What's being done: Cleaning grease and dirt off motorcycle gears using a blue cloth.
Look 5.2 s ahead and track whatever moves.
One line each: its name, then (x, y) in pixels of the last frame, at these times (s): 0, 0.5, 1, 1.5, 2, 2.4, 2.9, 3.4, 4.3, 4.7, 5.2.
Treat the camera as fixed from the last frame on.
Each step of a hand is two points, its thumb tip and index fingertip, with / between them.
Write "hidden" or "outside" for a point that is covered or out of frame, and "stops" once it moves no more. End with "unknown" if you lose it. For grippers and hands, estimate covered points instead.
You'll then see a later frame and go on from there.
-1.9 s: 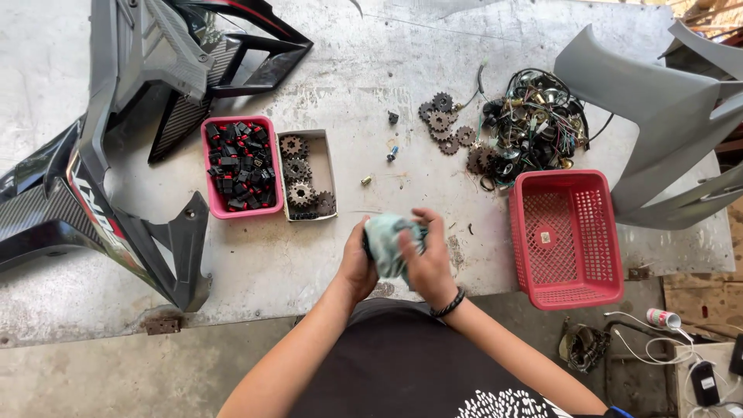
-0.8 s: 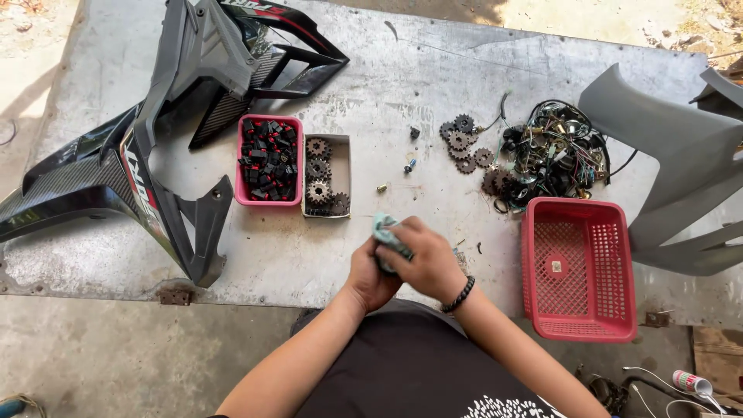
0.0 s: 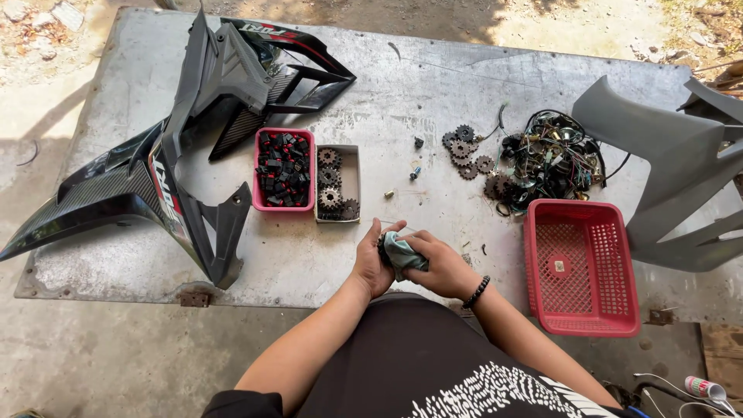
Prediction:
light blue cloth: (403, 253) (399, 244) (389, 250) (402, 243) (410, 230) (415, 232) (403, 252) (412, 245) (398, 250) (404, 249) (399, 243)
left hand: (371, 218)/(402, 223) (375, 219)/(405, 225) (356, 217)/(398, 217) (346, 215)/(399, 212) (361, 207)/(412, 207) (373, 210)/(419, 212) (368, 209)/(418, 211) (359, 211)/(408, 213) (365, 215)/(412, 216) (360, 217)/(407, 217) (361, 217)/(404, 223)
right hand: (406, 276)/(397, 242) (395, 255)/(399, 215) (394, 263)/(386, 238) (401, 250)/(400, 235) (396, 234)/(410, 210) (405, 231)/(412, 214) (393, 256)/(397, 242) (404, 248)/(405, 238) (390, 254)/(392, 239) (397, 260)/(395, 248) (392, 246)/(396, 235)

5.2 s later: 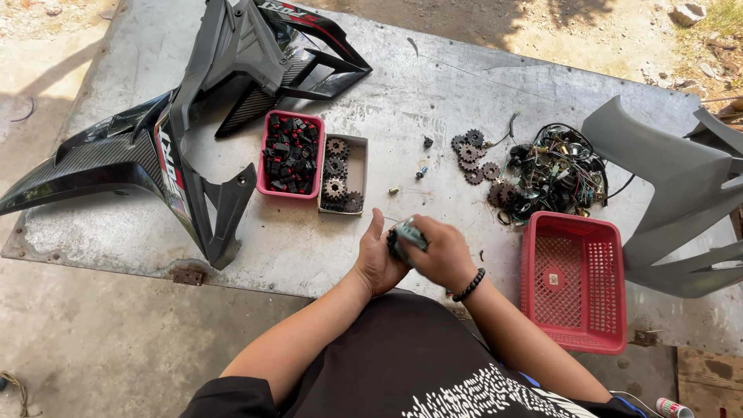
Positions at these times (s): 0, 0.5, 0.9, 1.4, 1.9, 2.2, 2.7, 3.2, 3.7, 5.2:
light blue cloth: (409, 238) (412, 247) (416, 242) (404, 240) (425, 241) (417, 253) (428, 234) (396, 244) (399, 264) (381, 252)
black sprocket gear: (394, 244) (396, 240) (395, 242) (393, 239) (398, 243) (399, 241) (391, 241) (382, 243) (383, 239) (354, 210)
left hand: (372, 209)/(415, 218) (367, 207)/(421, 216) (369, 209)/(418, 218) (368, 209)/(418, 218) (368, 212)/(421, 222) (369, 211)/(422, 221) (365, 208)/(397, 218) (359, 208)/(394, 212) (351, 204)/(405, 201) (370, 216)/(362, 218)
right hand: (402, 241)/(406, 230) (412, 255)/(408, 243) (413, 251)/(416, 234) (398, 251)/(399, 232) (401, 272)/(398, 258) (393, 274)/(392, 262) (424, 233)/(425, 219) (388, 243)/(390, 225) (385, 270)/(388, 262) (371, 219)/(374, 227)

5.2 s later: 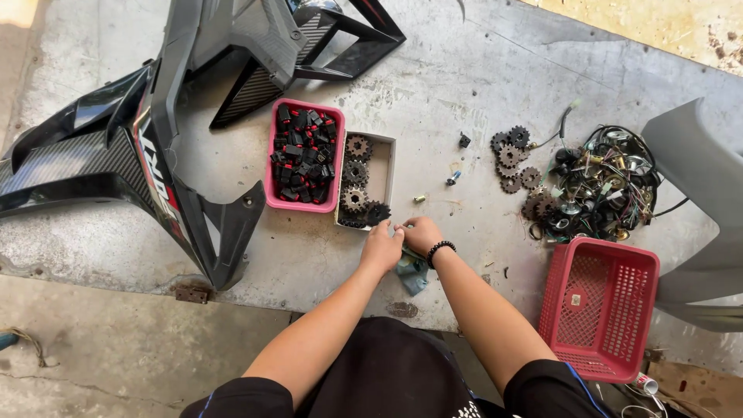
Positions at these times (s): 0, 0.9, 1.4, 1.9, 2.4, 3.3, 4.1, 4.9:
light blue cloth: (410, 267) (488, 213) (482, 217) (478, 235) (462, 256) (445, 253) (448, 320) (450, 316)
brown sprocket gear: (507, 170) hidden hidden hidden hidden hidden (435, 317) (436, 318)
brown sprocket gear: (510, 157) (510, 157) (495, 177) (486, 187) (482, 211) stops
left hand: (401, 229)/(390, 223) (500, 186)/(486, 171) (490, 189)/(475, 177) (489, 195)/(471, 191) (471, 224)/(457, 217) (425, 230)/(458, 220) (428, 274)/(455, 265) (428, 281)/(454, 281)
right hand: (400, 228)/(402, 233) (497, 180)/(510, 175) (493, 179)/(499, 174) (477, 201)/(488, 196) (465, 228)/(471, 225) (436, 274)/(447, 254) (439, 336)/(443, 303) (437, 328)/(451, 304)

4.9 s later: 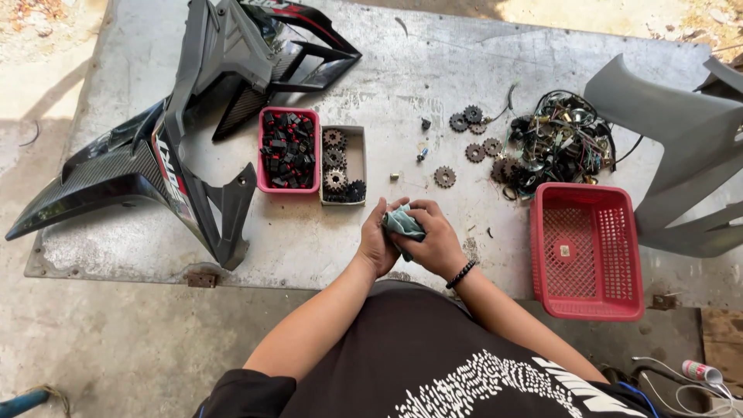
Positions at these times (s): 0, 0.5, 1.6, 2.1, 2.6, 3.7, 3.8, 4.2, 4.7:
light blue cloth: (403, 226) (403, 229) (411, 228) (406, 219) (400, 237) (418, 209) (406, 215) (408, 224) (415, 217)
brown sprocket gear: (387, 224) (385, 222) (392, 220) (390, 219) (389, 218) (398, 221) (396, 225) (398, 212) (400, 225)
left hand: (378, 198)/(405, 200) (380, 195)/(407, 198) (383, 192)/(412, 194) (380, 189)/(409, 191) (370, 188)/(402, 190) (377, 182)/(419, 197) (382, 179)/(420, 194) (381, 181)/(418, 193) (379, 187)/(412, 196)
right hand: (392, 239)/(402, 217) (390, 241)/(398, 216) (402, 231)/(411, 212) (399, 232)/(405, 210) (393, 248)/(393, 230) (422, 218)/(416, 205) (406, 221)/(399, 211) (405, 236)/(403, 221) (423, 223)/(414, 211)

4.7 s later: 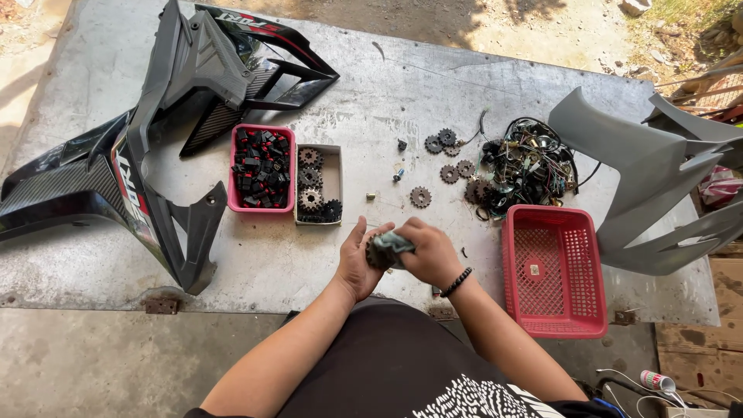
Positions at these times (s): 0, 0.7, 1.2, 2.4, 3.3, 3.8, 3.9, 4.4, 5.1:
light blue cloth: (394, 245) (385, 237) (385, 254) (389, 233) (359, 269) (347, 249) (351, 252) (352, 242) (377, 213)
brown sprocket gear: (378, 252) (377, 252) hidden (376, 248) (346, 234) (322, 195) (322, 195) (323, 187) (328, 207)
left hand: (358, 214)/(391, 223) (354, 218)/(395, 223) (360, 208)/(374, 223) (348, 224)/(384, 224) (337, 217)/(343, 231) (327, 212)/(329, 206) (332, 212)/(332, 207) (340, 207)/(330, 201) (374, 199)/(369, 197)
right hand: (401, 251)/(392, 239) (388, 245)/(384, 231) (382, 240)/(380, 234) (384, 232)/(385, 226) (345, 239)/(347, 247) (332, 211)/(338, 216) (335, 212)/(341, 218) (345, 213)/(349, 216) (380, 194)/(389, 196)

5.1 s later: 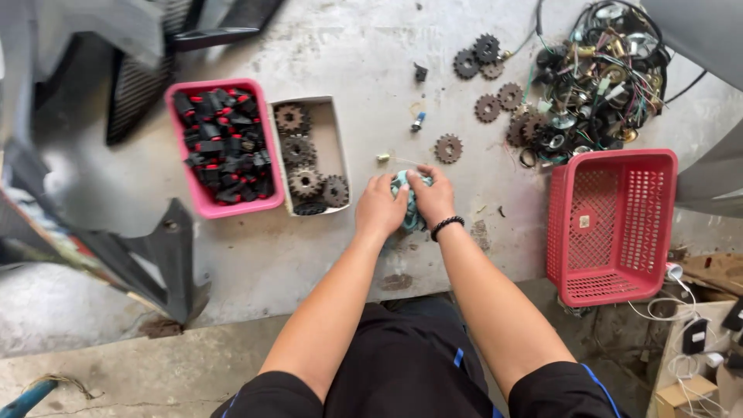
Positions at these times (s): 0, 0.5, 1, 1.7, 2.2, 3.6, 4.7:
light blue cloth: (406, 203) (443, 194) (405, 251) (409, 312) (439, 298) (443, 321) (445, 344)
brown sprocket gear: (448, 149) (433, 164) (391, 205) (404, 240) (416, 272) (405, 278) (401, 264)
left hand: (403, 191)/(394, 181) (445, 172)/(429, 151) (389, 186)/(408, 198) (381, 265)/(436, 261) (390, 284)/(454, 276) (386, 301)/(444, 283) (369, 282)/(434, 269)
right hand: (408, 174)/(418, 169) (445, 164)/(458, 164) (399, 222)/(397, 217) (399, 327)/(403, 303) (439, 310)/(438, 296) (434, 328)/(442, 301) (441, 348)/(430, 337)

